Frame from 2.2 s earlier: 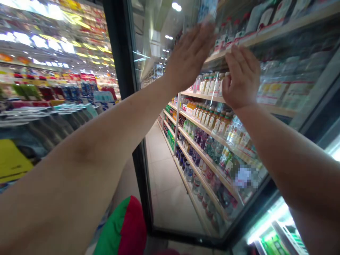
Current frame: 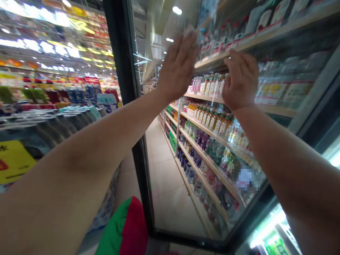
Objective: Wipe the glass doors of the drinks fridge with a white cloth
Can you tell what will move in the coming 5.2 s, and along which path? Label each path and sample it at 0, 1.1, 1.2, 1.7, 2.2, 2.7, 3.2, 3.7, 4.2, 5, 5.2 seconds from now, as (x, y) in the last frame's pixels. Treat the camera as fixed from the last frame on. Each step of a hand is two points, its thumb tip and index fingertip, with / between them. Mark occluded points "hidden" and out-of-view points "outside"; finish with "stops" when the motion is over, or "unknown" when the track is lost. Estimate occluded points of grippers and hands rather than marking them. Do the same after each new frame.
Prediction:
white cloth: (190, 37) (203, 52) (200, 52) (215, 33) (237, 4) (277, 22) (303, 53) (278, 82) (230, 74) (210, 9) (179, 16)
left hand: (192, 70)/(204, 49) (204, 76)/(209, 46) (200, 74)/(202, 41) (200, 83)/(204, 61) (200, 83)/(204, 57) (199, 84)/(202, 57) (195, 83)/(195, 57) (175, 92)/(174, 69) (165, 90)/(165, 67) (164, 90)/(163, 70) (163, 90)/(163, 72)
right hand: (226, 77)/(218, 61) (198, 79)/(195, 52) (187, 80)/(180, 59) (207, 45)/(221, 7) (219, 30)/outside (254, 49)/(267, 16) (278, 69)/(309, 43) (264, 93)/(282, 72) (228, 85)/(226, 63) (196, 30)/(197, 3) (168, 40)/(160, 20)

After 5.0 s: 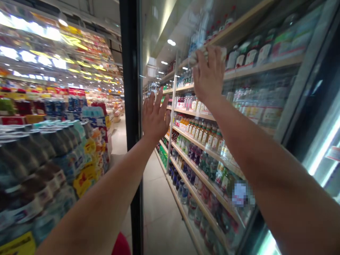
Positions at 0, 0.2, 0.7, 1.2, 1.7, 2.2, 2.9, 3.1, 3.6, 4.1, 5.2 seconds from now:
white cloth: (208, 57) (184, 58) (214, 77) (257, 91) (179, 60) (233, 103) (210, 58) (182, 73) (233, 134) (239, 130) (188, 144)
black-framed glass fridge door: (206, 142) (204, 141) (202, 140) (197, 135) (195, 135) (202, 130) (196, 132) (196, 133) (198, 133) (197, 135) (196, 130)
right hand: (197, 68)/(198, 51) (175, 73)/(168, 59) (209, 92)/(204, 78) (244, 94)/(256, 82) (172, 78)/(168, 61) (227, 114)/(224, 100) (194, 70)/(201, 54) (175, 89)/(170, 75) (225, 144)/(223, 130) (226, 130)/(237, 119) (190, 155)/(179, 149)

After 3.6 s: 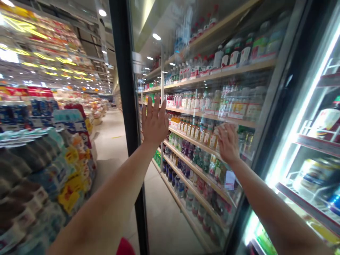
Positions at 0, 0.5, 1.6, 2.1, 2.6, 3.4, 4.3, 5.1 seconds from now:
white cloth: (225, 131) (230, 127) (186, 143) (199, 60) (187, 104) (213, 84) (216, 115) (231, 102)
black-framed glass fridge door: (197, 132) (196, 135) (194, 131) (194, 129) (196, 133) (204, 137) (204, 139) (199, 137)
right hand: (219, 140)/(217, 128) (220, 128)/(228, 117) (189, 153)/(178, 149) (190, 73)/(188, 58) (182, 118)/(176, 105) (212, 98)/(203, 89) (209, 127)/(205, 116) (225, 115)/(221, 105)

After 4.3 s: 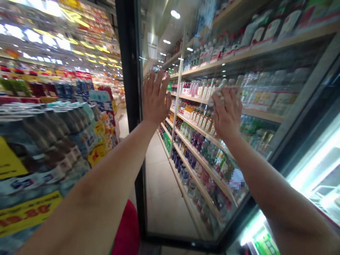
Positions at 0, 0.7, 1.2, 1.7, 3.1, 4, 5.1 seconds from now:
white cloth: (225, 96) (249, 80) (267, 60) (287, 37) hidden (196, 122) (175, 120)
black-framed glass fridge door: (207, 123) (201, 119) (200, 117) (201, 117) (202, 117) (203, 118) (206, 118)
left hand: (173, 93)/(169, 76) (167, 96)/(170, 76) (171, 95)/(170, 76) (173, 95)/(170, 76) (172, 95)/(169, 77) (173, 96)/(173, 77) (174, 109)/(173, 84)
right hand: (215, 110)/(212, 95) (238, 97)/(235, 84) unknown

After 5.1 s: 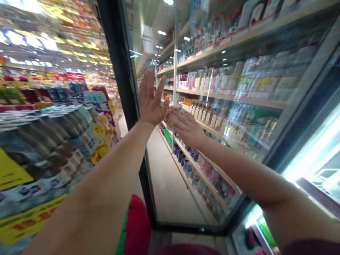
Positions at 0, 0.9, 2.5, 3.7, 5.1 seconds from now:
white cloth: (173, 115) (190, 81) (116, 18) hidden (186, 122)
left hand: (170, 104)/(167, 77) (188, 98)/(183, 72) (154, 11)/outside (177, 21)/outside (189, 140)/(203, 132)
right hand: (177, 129)/(166, 122) (180, 88)/(179, 66) (218, 96)/(224, 70) (219, 95)/(222, 69) (224, 94)/(223, 71)

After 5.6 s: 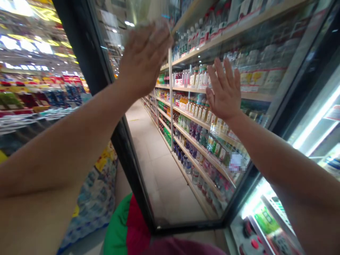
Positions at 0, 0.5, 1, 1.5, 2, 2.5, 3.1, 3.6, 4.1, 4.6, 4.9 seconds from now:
white cloth: (151, 34) (168, 101) (177, 139) (134, 79) (164, 143) (171, 83) (189, 99) (176, 112) (175, 72) (177, 59) (185, 35)
black-framed glass fridge door: (195, 108) (194, 107) (195, 108) (196, 107) (196, 108) (194, 110) (189, 109) (179, 105) (169, 98) (161, 94) (161, 94)
left hand: (164, 65)/(175, 40) (178, 28)/(184, 2) (180, 153)/(192, 147) (147, 102)/(157, 86) (164, 151)/(180, 145) (181, 101)/(191, 80) (166, 73)/(167, 41) (159, 73)/(158, 45) (158, 74)/(158, 46) (154, 75)/(154, 45) (155, 75)/(154, 46)
right hand: (207, 90)/(207, 69) (206, 90)/(208, 68) (207, 90)/(209, 68) (208, 90)/(209, 68) (208, 90)/(209, 68) (202, 100)/(201, 77) (195, 110)/(186, 101) (175, 129)/(168, 120) (174, 89)/(170, 67) (173, 73)/(173, 48) (177, 51)/(185, 28)

